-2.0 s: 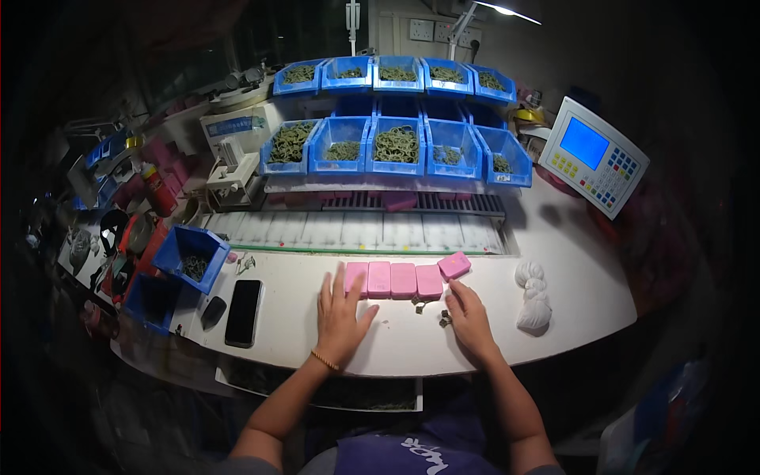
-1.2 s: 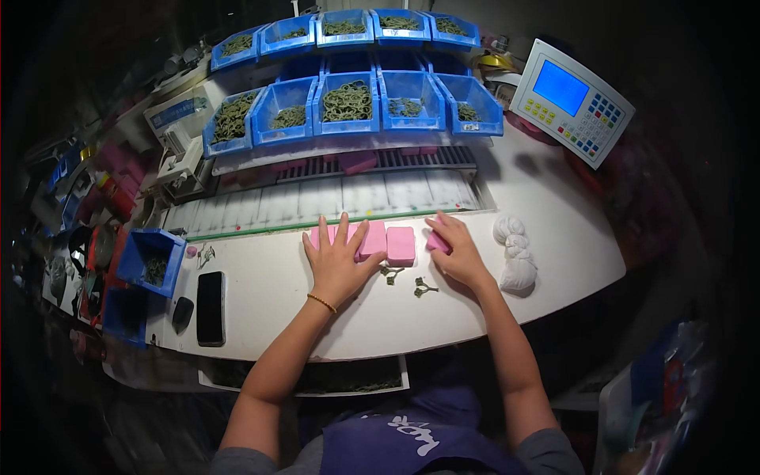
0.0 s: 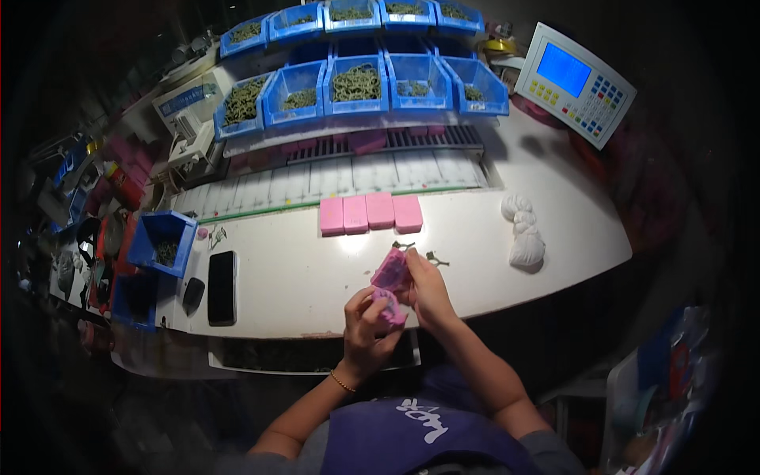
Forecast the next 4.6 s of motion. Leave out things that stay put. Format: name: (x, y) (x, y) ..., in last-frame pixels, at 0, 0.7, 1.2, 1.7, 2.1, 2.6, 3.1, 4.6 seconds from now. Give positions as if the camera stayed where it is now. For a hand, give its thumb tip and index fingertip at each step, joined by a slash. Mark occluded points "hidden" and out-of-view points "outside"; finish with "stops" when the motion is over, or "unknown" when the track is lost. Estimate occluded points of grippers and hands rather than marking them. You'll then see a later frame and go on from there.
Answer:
pink rubber mold: (388, 289) (379, 266) (382, 276) (390, 266) (394, 266) (389, 264) (384, 264) (379, 268)
green branched wax piece: hidden hidden (371, 277) (371, 267) (398, 266) hidden hidden (387, 262)
left hand: (404, 321)/(386, 298) (358, 259)/(359, 249) (360, 270)/(356, 250) (349, 259)/(351, 241) (376, 253)/(383, 236) (378, 255)/(386, 246) (369, 254)/(379, 247) (359, 257)/(369, 250)
right hand: (413, 248)/(393, 261) (382, 267)/(394, 264) (404, 276)/(409, 255) (422, 262)/(431, 243) (402, 273)/(409, 259) (398, 261)/(406, 264) (395, 262)/(406, 264) unknown

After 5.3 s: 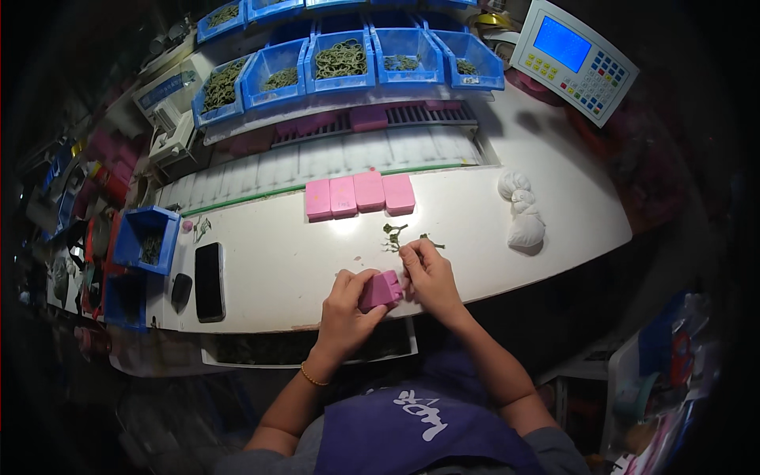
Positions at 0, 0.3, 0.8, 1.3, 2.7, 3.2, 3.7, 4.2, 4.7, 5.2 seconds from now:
pink rubber mold: (380, 291) (364, 299) (321, 299) (352, 292) (361, 290) (288, 276) (249, 268) (258, 172) (218, 176) (181, 182)
white cloth powder bag: (521, 210) (521, 210) (521, 210) (480, 207) (507, 217) stops
green branched wax piece: (392, 245) (403, 247) (407, 231) stops
left hand: (385, 299)/(375, 273) (359, 311)/(355, 281) (285, 279)/(326, 263) (331, 257)/(370, 264) (366, 289)/(368, 280) (299, 277)/(278, 258) (255, 274)/(242, 254) (270, 178)/(255, 178) (259, 151)/(239, 150) (285, 118)/(264, 116)
right hand: (404, 249)/(405, 256) (409, 253)/(414, 235) (373, 319)/(374, 296) (493, 225)/(484, 193) (376, 293)/(375, 277) (375, 294)/(370, 272) (384, 295)/(378, 284) (333, 269)/(329, 263) stops

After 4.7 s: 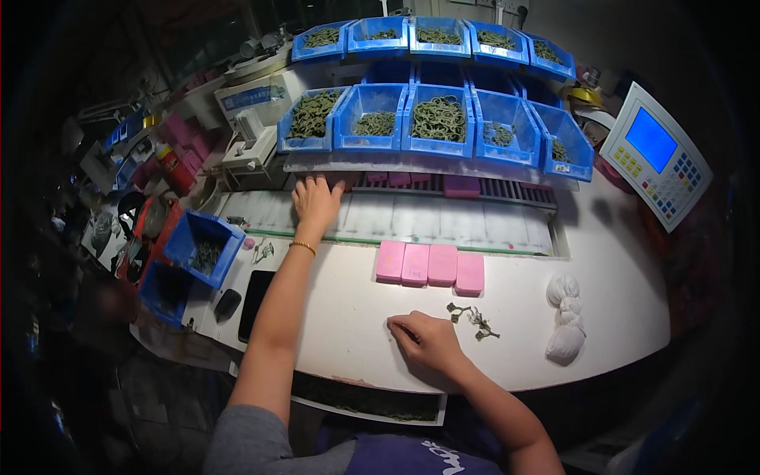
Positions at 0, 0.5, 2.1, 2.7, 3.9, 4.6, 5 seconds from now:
pink rubber mold: (298, 208) (256, 201) (256, 201) (256, 201) hidden hidden hidden
green branched wax piece: (475, 317) (475, 317) (475, 317) (475, 317) (453, 348) (453, 352) (448, 344)
bunch of small pink molds: (398, 179) (398, 179) (421, 179) hidden hidden hidden hidden
left hand: (342, 188)/(320, 180) (373, 158)/(352, 149) (405, 194)/(393, 165) (416, 180)/(406, 156) (461, 359)/(472, 349) (456, 360)/(468, 356) (455, 355)/(460, 350)
right hand: (396, 329)/(393, 324) (397, 333)/(394, 327) (392, 331)/(389, 325) (387, 332)/(385, 325) (470, 367)/(476, 360) (458, 370)/(458, 370) (425, 397)/(422, 405)

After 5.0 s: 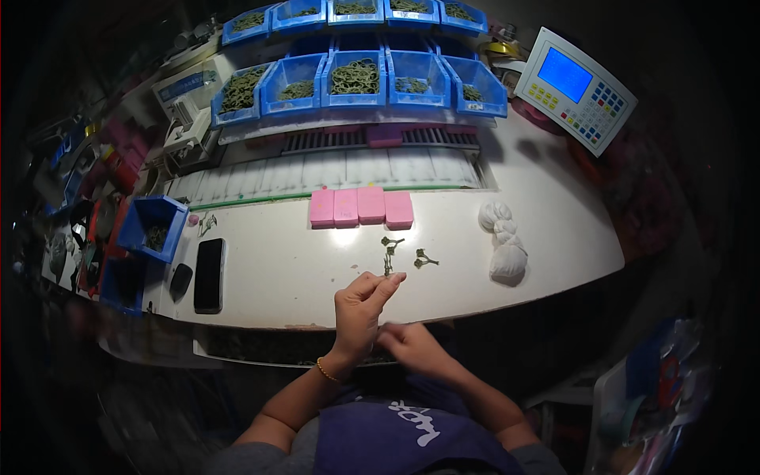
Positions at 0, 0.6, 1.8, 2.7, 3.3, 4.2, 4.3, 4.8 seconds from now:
pink rubber mold: (399, 209) (399, 209) (402, 209) (362, 292) (383, 299) (393, 292) (393, 292) (386, 295)
green branched wax piece: (387, 267) (330, 233) hidden hidden hidden hidden hidden hidden
green forked wax piece: hidden hidden hidden hidden (371, 300) (394, 276) (396, 273) (407, 261)
left hand: (397, 280)/(402, 277) (337, 237)/(344, 243) (395, 227)/(395, 195) (387, 312)/(369, 276) (386, 317)/(373, 281) (395, 305)/(391, 275) (395, 305)/(391, 275) (385, 313)/(374, 274)
right hand: (382, 334)/(381, 345) (455, 262)/(459, 255) (415, 266)/(418, 252) (380, 322)/(380, 281) (404, 295)/(385, 293) (400, 292)/(402, 286) (398, 292)/(400, 290) (401, 273)/(410, 257)

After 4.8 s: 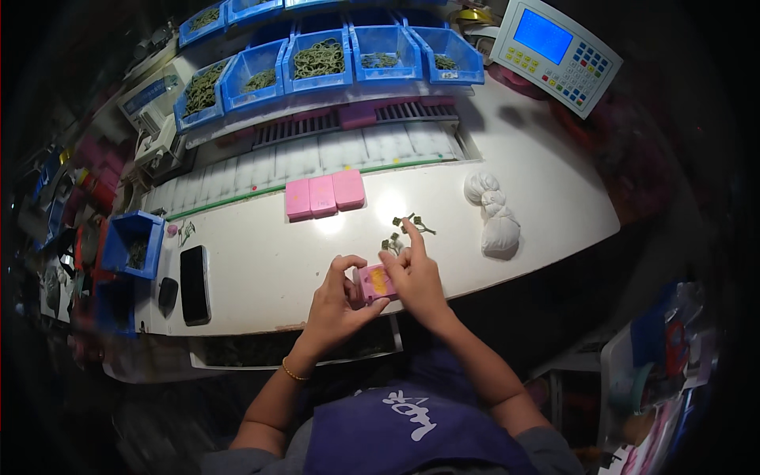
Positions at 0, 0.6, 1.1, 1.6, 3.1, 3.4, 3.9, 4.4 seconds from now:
pink rubber mold: (373, 284) (338, 297) (338, 275) (347, 288) (395, 285) (370, 276) (287, 251) (227, 162)
white cloth powder bag: (494, 216) (494, 216) (478, 217) (396, 259) (499, 210) stops
left hand: (375, 301)/(358, 262) (302, 284)/(342, 265) (312, 243)/(350, 253) (324, 250)/(368, 261) (384, 291)/(383, 275) (354, 287)/(350, 267) (300, 257)/(283, 234) (244, 168)/(222, 162)
right hand: (387, 257)/(394, 240) (362, 315)/(371, 298) (474, 209)/(474, 182) (399, 284)/(377, 258) (398, 296)/(397, 279) (390, 286)/(388, 265) (404, 229)/(402, 218) (420, 220)/(421, 211)

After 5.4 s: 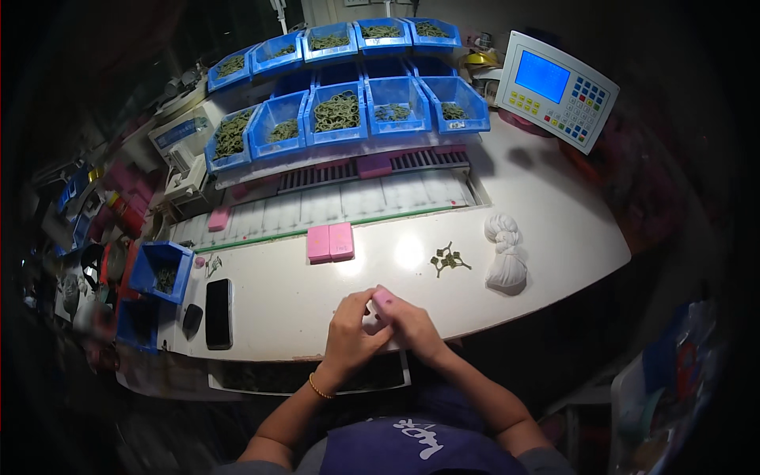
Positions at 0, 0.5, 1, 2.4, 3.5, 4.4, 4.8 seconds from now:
pink rubber mold: (384, 303) (386, 309) (390, 308) (351, 311) (366, 301) (389, 315) (390, 322)
white cloth powder bag: (505, 253) (505, 253) (505, 253) (505, 253) (393, 341) (506, 254) (506, 254)
green forked wax piece: hidden (375, 311) hidden (425, 269) stops
left hand: (391, 325)/(379, 291) (384, 327)/(370, 296) (388, 318)/(381, 286) (318, 287)/(348, 275) (340, 283)/(374, 288) (358, 299)/(386, 300) (386, 328)/(387, 312)
right hand: (390, 300)/(375, 302) (410, 302)/(390, 297) (404, 309)/(404, 296) (405, 301)/(409, 293) (408, 362)/(382, 338) (394, 320)/(394, 294) (398, 328)/(398, 308)

